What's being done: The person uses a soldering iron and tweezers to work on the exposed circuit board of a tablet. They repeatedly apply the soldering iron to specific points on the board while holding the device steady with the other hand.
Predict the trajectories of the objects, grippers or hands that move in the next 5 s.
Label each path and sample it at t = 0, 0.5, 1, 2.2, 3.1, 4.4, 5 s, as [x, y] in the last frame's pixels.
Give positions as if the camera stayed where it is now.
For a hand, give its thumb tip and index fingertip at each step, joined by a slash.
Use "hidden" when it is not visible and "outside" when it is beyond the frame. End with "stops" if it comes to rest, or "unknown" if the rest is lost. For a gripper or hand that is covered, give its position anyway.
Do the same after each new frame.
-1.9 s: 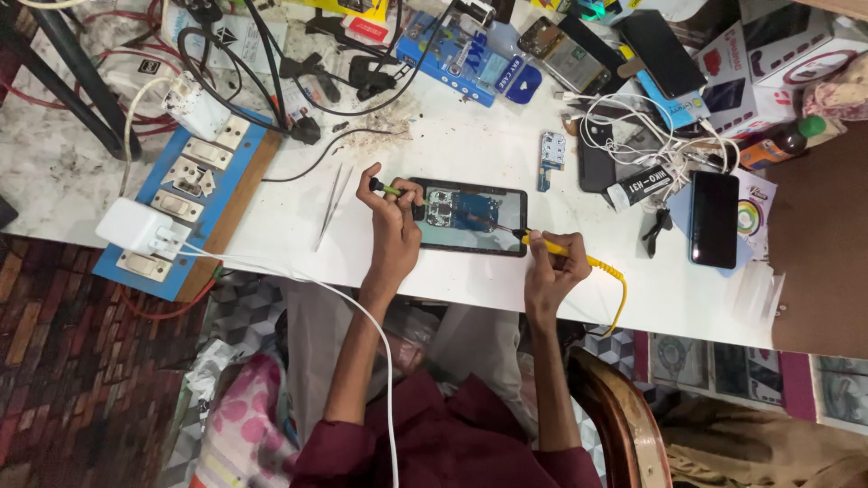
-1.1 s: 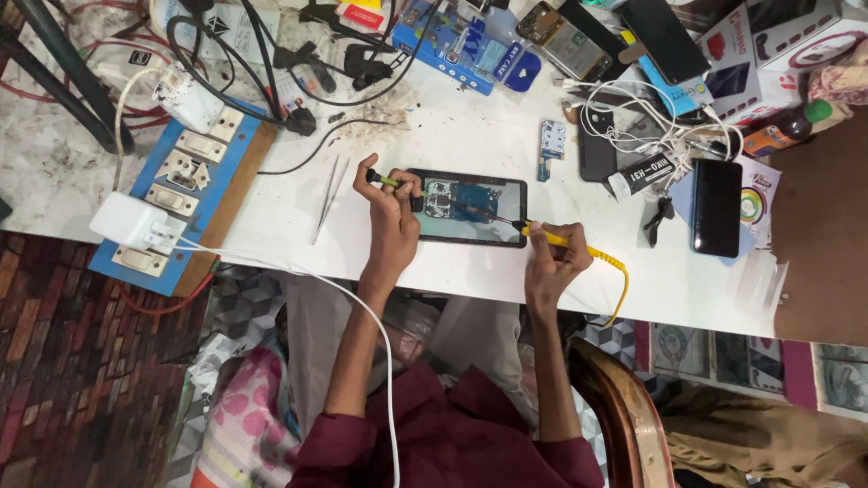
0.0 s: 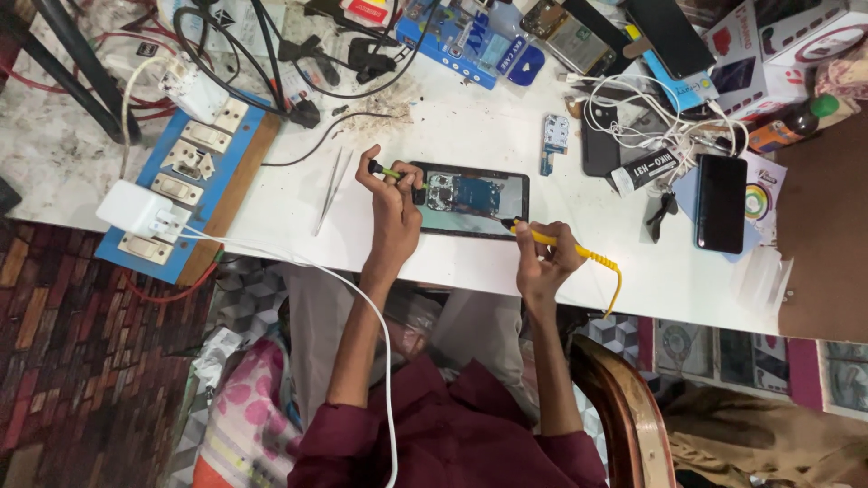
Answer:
yellow soldering iron: [537, 235] [540, 241] [527, 255] [519, 262] [524, 262] [534, 249] [533, 243]
right hand: [524, 223]/[532, 238] [523, 224]/[535, 246] [509, 239]/[501, 251] [501, 248]/[503, 246] [506, 246]/[512, 251] [520, 233]/[530, 242] [519, 226]/[526, 239]

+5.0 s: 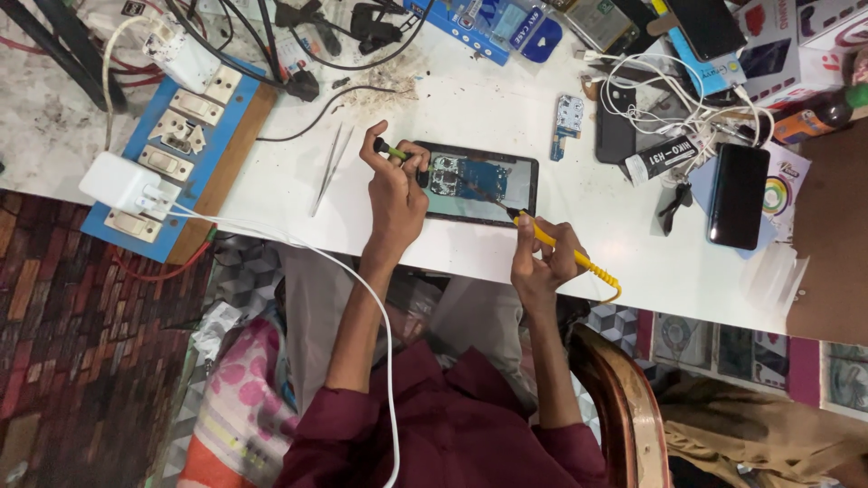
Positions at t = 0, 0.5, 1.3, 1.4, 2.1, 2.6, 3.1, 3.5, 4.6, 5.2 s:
yellow soldering iron: [541, 235] [543, 236] [541, 238] [542, 237] [541, 241] [545, 234] [608, 230] [607, 229] [596, 226] [596, 230]
green and black screwdriver: [396, 152] [395, 152] [393, 150] [394, 150] [396, 150] [412, 155] [467, 143] [486, 141] [441, 172] [445, 152]
blue circuit board: [468, 178] [468, 178] [468, 178] [468, 178] [468, 178] [468, 177] [484, 172] [493, 172] [452, 147] [485, 170]
left hand: [404, 166]/[391, 126] [407, 161]/[389, 124] [402, 164]/[388, 124] [403, 161]/[388, 124] [403, 165]/[387, 125] [425, 161]/[411, 128] [473, 168]/[456, 141] [484, 178]/[472, 161] [462, 158]/[459, 181] [462, 152]/[448, 135]
right hand: [527, 216]/[535, 229] [527, 217]/[535, 227] [528, 220]/[534, 231] [529, 218]/[536, 228] [528, 221]/[534, 236] [531, 218]/[537, 232] [616, 221]/[610, 241] [616, 216]/[611, 235] [607, 214]/[603, 236] [603, 217]/[602, 238]

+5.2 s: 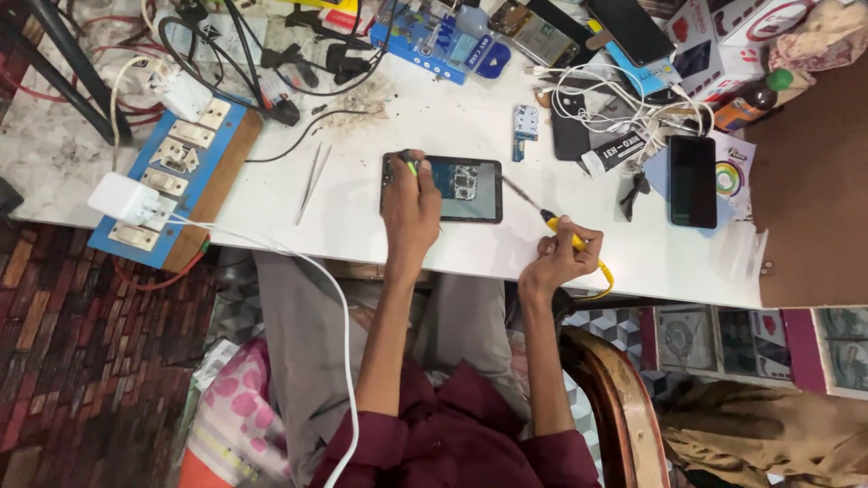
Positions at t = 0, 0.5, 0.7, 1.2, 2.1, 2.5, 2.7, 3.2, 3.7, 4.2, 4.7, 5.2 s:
yellow soldering iron: [563, 230] [551, 228] [549, 227] [545, 228] [539, 230] [532, 230] [535, 231] [541, 220] [541, 225] [534, 224] [529, 222] [523, 222]
green and black screwdriver: [411, 167] [371, 144] [361, 157] [348, 170] [362, 180] [349, 166] [333, 167] [391, 154] [390, 158] [393, 160] [406, 163] [408, 163]
blue circuit board: [449, 180] [442, 180] [440, 181] [439, 193] [433, 191] [424, 186] stops
left hand: [425, 164]/[413, 152] [374, 140]/[382, 131] [360, 149]/[369, 143] [345, 162]/[355, 154] [364, 175]/[373, 171] [349, 161]/[359, 158] [335, 157]/[346, 154] [400, 150]/[410, 152] [399, 155]/[409, 163] [401, 157]/[412, 163] [410, 160]/[417, 167] [413, 161]/[422, 165]
right hand: [567, 217]/[569, 237] [548, 213]/[549, 230] [543, 212]/[545, 230] [541, 211]/[543, 231] [538, 213]/[538, 232] [528, 216]/[530, 234] [530, 217]/[533, 231] [535, 208]/[543, 222] [531, 212]/[543, 224] [521, 212]/[532, 225] [511, 210]/[526, 222] [506, 212]/[520, 221]

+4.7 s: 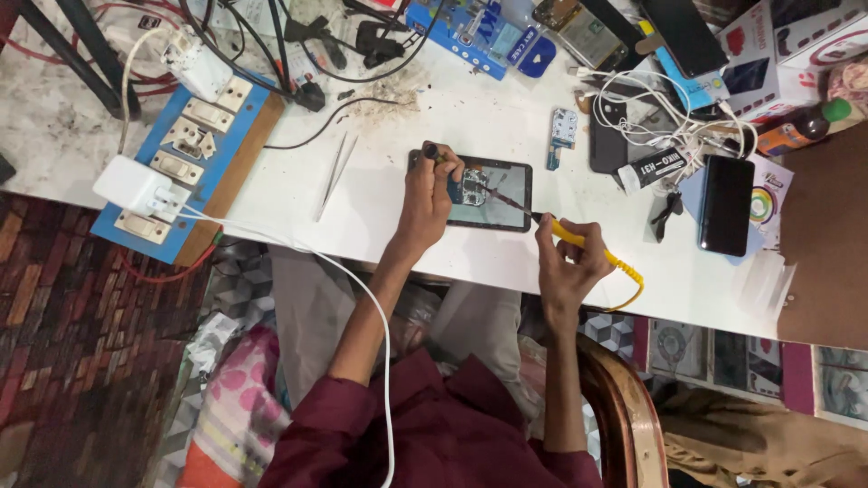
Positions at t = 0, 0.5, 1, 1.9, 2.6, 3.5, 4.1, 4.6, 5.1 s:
yellow soldering iron: [564, 232] [560, 232] [561, 236] [573, 223] [571, 228] [570, 223] [572, 216] [571, 188] [571, 227]
right hand: [547, 217]/[561, 231] [542, 220]/[557, 231] [544, 222]/[559, 239] [562, 209]/[574, 224] [561, 210]/[572, 223] [560, 206]/[567, 220] [563, 201]/[570, 215] [553, 175]/[567, 186] [557, 211]/[570, 222]

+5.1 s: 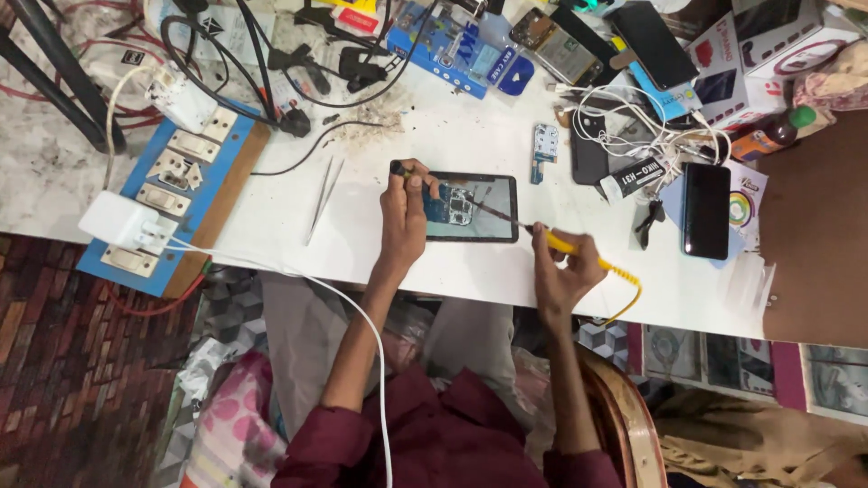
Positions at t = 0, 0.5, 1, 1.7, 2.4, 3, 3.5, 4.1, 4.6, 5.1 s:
yellow soldering iron: [555, 241] [539, 258] [541, 269] [550, 267] [550, 262] [549, 266] [545, 261] stops
right hand: [540, 227]/[553, 236] [519, 247]/[535, 254] [523, 252]/[538, 259] [534, 251]/[550, 263] [532, 248]/[547, 257] stops

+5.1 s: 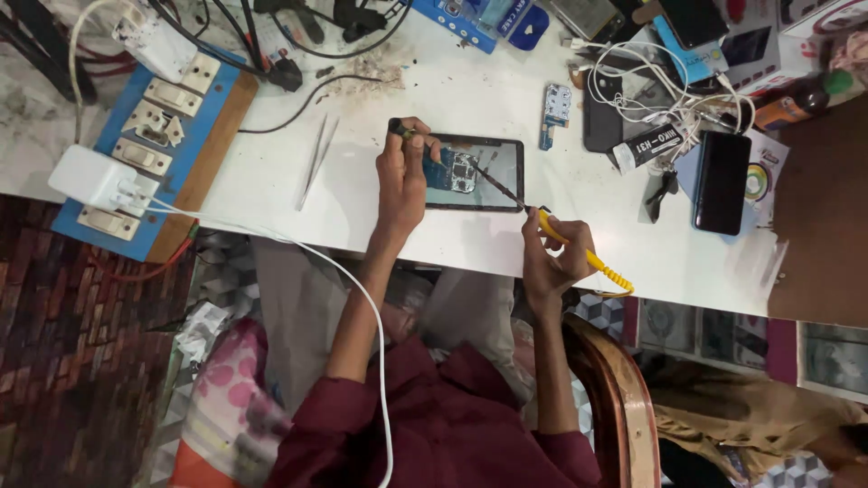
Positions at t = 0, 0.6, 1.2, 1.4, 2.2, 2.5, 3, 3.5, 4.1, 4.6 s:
yellow soldering iron: [552, 228] [544, 226] [554, 214] [551, 212] [553, 212] [556, 211] [556, 210] [543, 213] [552, 217] [553, 208]
green and black screwdriver: [406, 131] [408, 131] [403, 133] [405, 132] [409, 136] [416, 134] [427, 140] [422, 138] [421, 138] [411, 137]
left hand: [416, 134]/[429, 135] [418, 130]/[430, 132] [417, 130]/[429, 135] [416, 131]/[430, 138] [419, 137]/[432, 144] [422, 132]/[436, 141] [435, 137]/[448, 147] [430, 136]/[443, 148] [430, 139]/[440, 146] [423, 135]/[432, 137]
right hand: [533, 213]/[550, 224] [522, 213]/[541, 218] [539, 199]/[551, 208] [537, 197]/[549, 205] [538, 195]/[548, 207] [540, 193]/[548, 207] [539, 190]/[545, 202] [528, 194]/[541, 208] [533, 195]/[543, 214] [535, 189]/[543, 203]

